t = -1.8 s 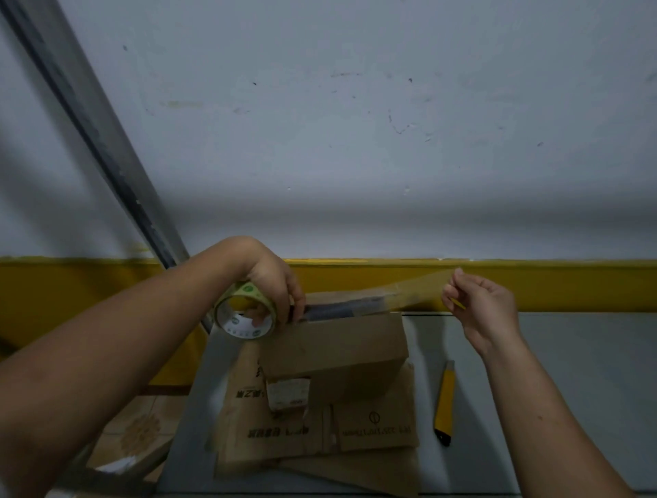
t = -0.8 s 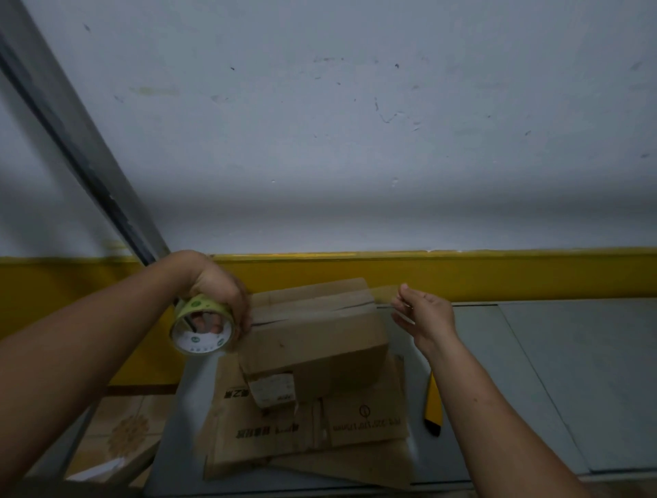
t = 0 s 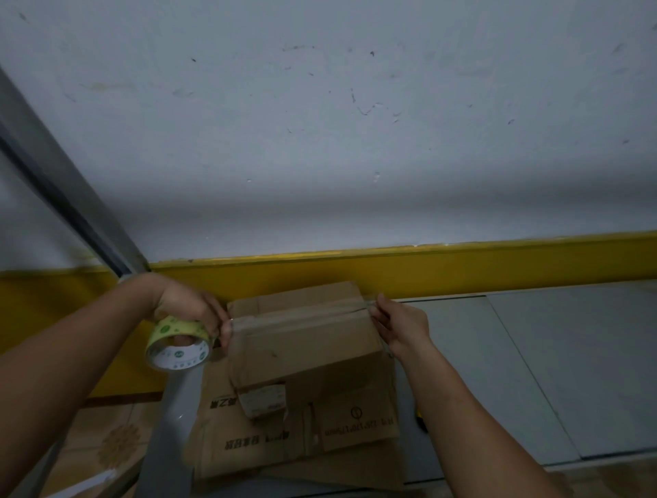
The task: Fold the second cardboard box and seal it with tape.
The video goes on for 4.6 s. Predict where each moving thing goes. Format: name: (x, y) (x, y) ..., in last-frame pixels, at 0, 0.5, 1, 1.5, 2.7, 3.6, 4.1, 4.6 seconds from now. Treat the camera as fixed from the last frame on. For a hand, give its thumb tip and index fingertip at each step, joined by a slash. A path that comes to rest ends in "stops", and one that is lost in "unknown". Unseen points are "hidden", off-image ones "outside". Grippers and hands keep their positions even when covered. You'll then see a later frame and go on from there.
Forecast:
small brown cardboard box: (305, 346) (302, 346) (307, 346) (307, 348) (333, 325) (345, 335) (346, 334) (338, 331)
roll of clear tape with yellow-green core: (179, 345) (182, 350) (192, 354) (200, 357) (281, 397) (294, 404) stops
yellow utility knife: (419, 413) (419, 413) (419, 413) (419, 413) (419, 413) (426, 403) (435, 376) (306, 389)
left hand: (217, 335)/(223, 347) (220, 340)/(222, 350) (226, 344)/(227, 343) (232, 339)/(232, 343) (299, 357)/(303, 364) (316, 352)/(314, 363) (319, 366)/(313, 376) (299, 360)/(301, 368)
right hand: (376, 299)/(376, 305) (372, 303)/(373, 308) (361, 309)/(364, 314) (355, 321)/(354, 329) (297, 349)/(307, 309) (407, 357)/(438, 351) (433, 380)/(434, 393) (346, 385)/(334, 387)

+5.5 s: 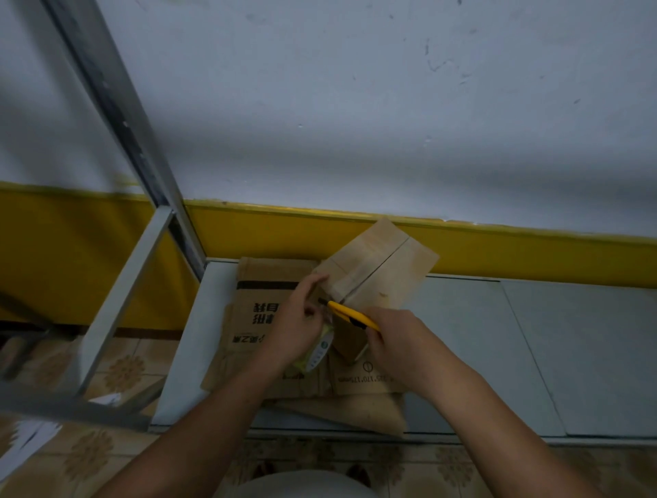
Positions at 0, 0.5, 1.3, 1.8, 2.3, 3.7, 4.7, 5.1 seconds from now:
roll of clear tape with yellow-green core: (316, 347) (312, 344) (314, 342) hidden hidden (277, 337) (291, 359) (291, 359)
yellow utility knife: (352, 315) (345, 310) (349, 322) (354, 335) (367, 376) (357, 374) (364, 378) (364, 378)
left hand: (323, 307)/(328, 274) (320, 306)/(331, 270) (321, 310)/(333, 274) (321, 311)/(334, 274) (323, 318)/(333, 270) (294, 365)/(312, 332) (325, 300)/(343, 280) (330, 304)/(342, 290)
right hand: (369, 323)/(365, 329) (367, 321)/(366, 329) (371, 342)/(369, 345) (374, 351)/(366, 355) (380, 396)/(366, 372) (382, 367)/(373, 354) (334, 309)/(340, 296) (347, 303)/(346, 297)

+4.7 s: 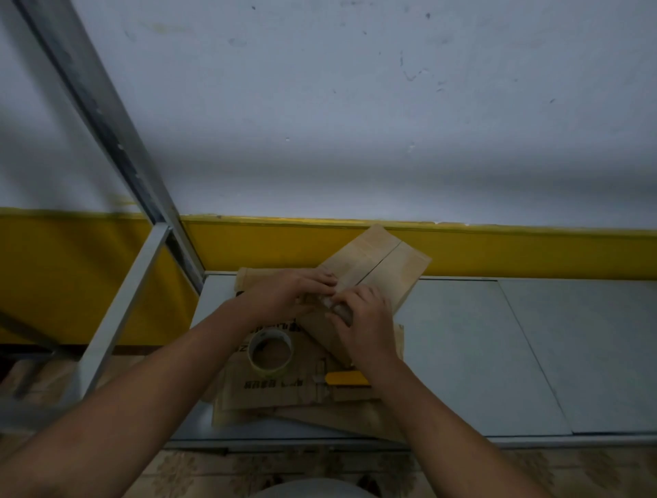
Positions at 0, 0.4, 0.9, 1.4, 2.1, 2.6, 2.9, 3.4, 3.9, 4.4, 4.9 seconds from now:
small brown cardboard box: (368, 282) (362, 281) (349, 282) (350, 285) (349, 290) (349, 292) (361, 286) stops
roll of clear tape with yellow-green core: (270, 350) (270, 350) (270, 350) (270, 350) (278, 356) (262, 348) (298, 318) (387, 325) (353, 300) (336, 302) (299, 306)
left hand: (319, 307)/(337, 286) (324, 310)/(336, 296) (338, 318)/(343, 308) (337, 323)/(338, 312) (296, 341)/(286, 325) (270, 358)/(266, 362) (299, 330)/(296, 326) (359, 313)/(344, 320) (350, 289)/(322, 302) (314, 282)/(298, 308) (300, 282)/(268, 305)
right hand: (328, 315)/(334, 302) (340, 309)/(340, 303) (356, 312)/(351, 303) (354, 324)/(351, 308) (353, 327)/(355, 305) (351, 323)/(355, 300) (329, 328)/(332, 286) (375, 285)/(373, 289) (402, 275)/(398, 281) (405, 283)/(398, 289) (412, 290)/(410, 298)

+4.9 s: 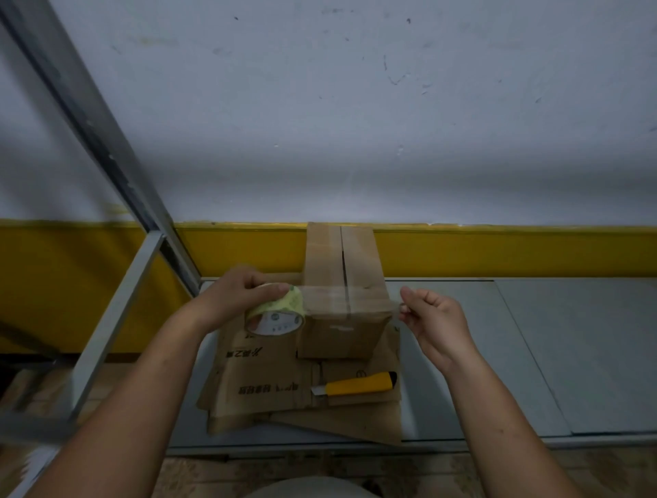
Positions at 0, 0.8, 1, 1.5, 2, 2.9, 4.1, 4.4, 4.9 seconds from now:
small brown cardboard box: (345, 291) (345, 291) (345, 291) (343, 292) (345, 293) (332, 299) (334, 295) stops
roll of clear tape with yellow-green core: (275, 312) (258, 327) (259, 331) (273, 332) (289, 347) (310, 370) (301, 375) stops
yellow utility knife: (357, 385) (357, 385) (357, 385) (357, 385) (357, 385) (347, 388) (353, 359) (340, 355) (338, 352)
left hand: (289, 287)/(259, 311) (297, 305)/(257, 304) (294, 311)/(257, 310) (301, 316)/(274, 326) (320, 329)/(301, 340) (325, 335)/(310, 333) (325, 342)/(318, 324) (323, 341)/(319, 325) (316, 338)/(319, 322)
right hand: (402, 292)/(400, 300) (401, 310)/(399, 316) (394, 318)/(391, 323) (383, 323)/(383, 332) (390, 316)/(384, 313) (351, 397)/(357, 373) (360, 370)/(363, 385) (355, 371)/(357, 380) (356, 374)/(363, 380)

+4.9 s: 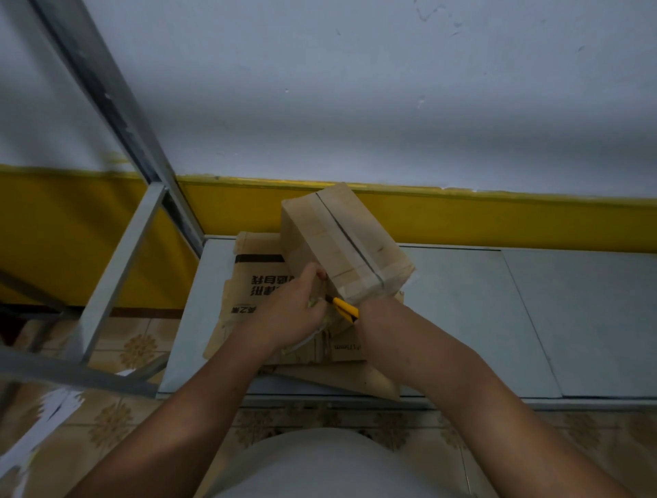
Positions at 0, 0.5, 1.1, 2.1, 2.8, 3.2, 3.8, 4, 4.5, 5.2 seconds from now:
small brown cardboard box: (346, 257) (347, 258) (347, 258) (345, 253) (345, 256) (359, 257) (355, 258) stops
roll of clear tape with yellow-green core: (306, 329) (303, 311) (268, 308) (254, 312) stops
yellow utility knife: (348, 309) (359, 342) (364, 341) stops
left hand: (324, 296)/(327, 280) (317, 302)/(324, 277) (286, 329)/(291, 298) (338, 294)/(347, 285) (341, 286)/(338, 269) (345, 279)/(345, 271) (324, 280)/(316, 261) (319, 279)/(315, 278) (316, 280)/(309, 281) (306, 283)/(308, 279)
right hand: (364, 331)/(371, 337) (376, 356)/(373, 356) (382, 351)/(365, 331) (346, 305)/(347, 291) (419, 257)/(413, 245) (408, 286)/(412, 270) (398, 292)/(405, 281) (397, 291)/(402, 284) (398, 297)/(400, 289) (398, 301)/(400, 289)

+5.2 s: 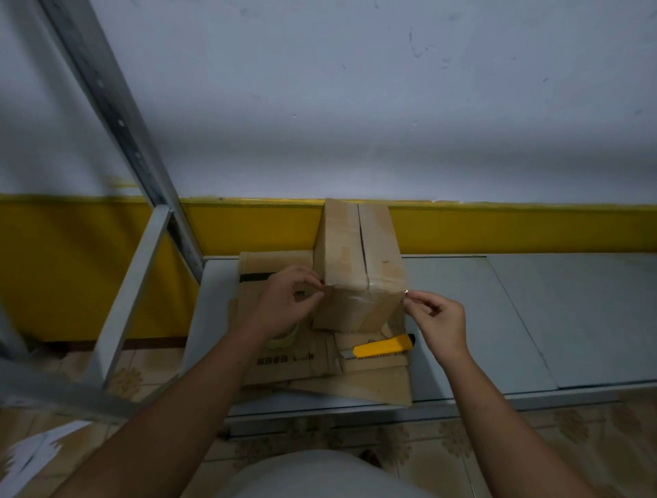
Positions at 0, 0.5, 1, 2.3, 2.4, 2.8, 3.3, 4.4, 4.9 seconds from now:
small brown cardboard box: (358, 267) (359, 265) (358, 266) (357, 263) (357, 262) (357, 263) (381, 251) (362, 262) (363, 265)
left hand: (320, 295)/(323, 290) (331, 289)/(324, 288) (339, 288)/(317, 284) (354, 294)/(356, 280) (355, 296)/(356, 279) (342, 263)/(330, 251) (335, 232)/(339, 215) (325, 233)/(298, 213) (354, 270)/(321, 244)
right hand: (406, 306)/(407, 295) (399, 302)/(405, 288) (388, 297)/(405, 272) (361, 294)/(363, 278) (362, 293)/(365, 275) (384, 269)/(386, 256) (420, 242)/(455, 231) (393, 281)/(428, 254) (382, 289)/(398, 279)

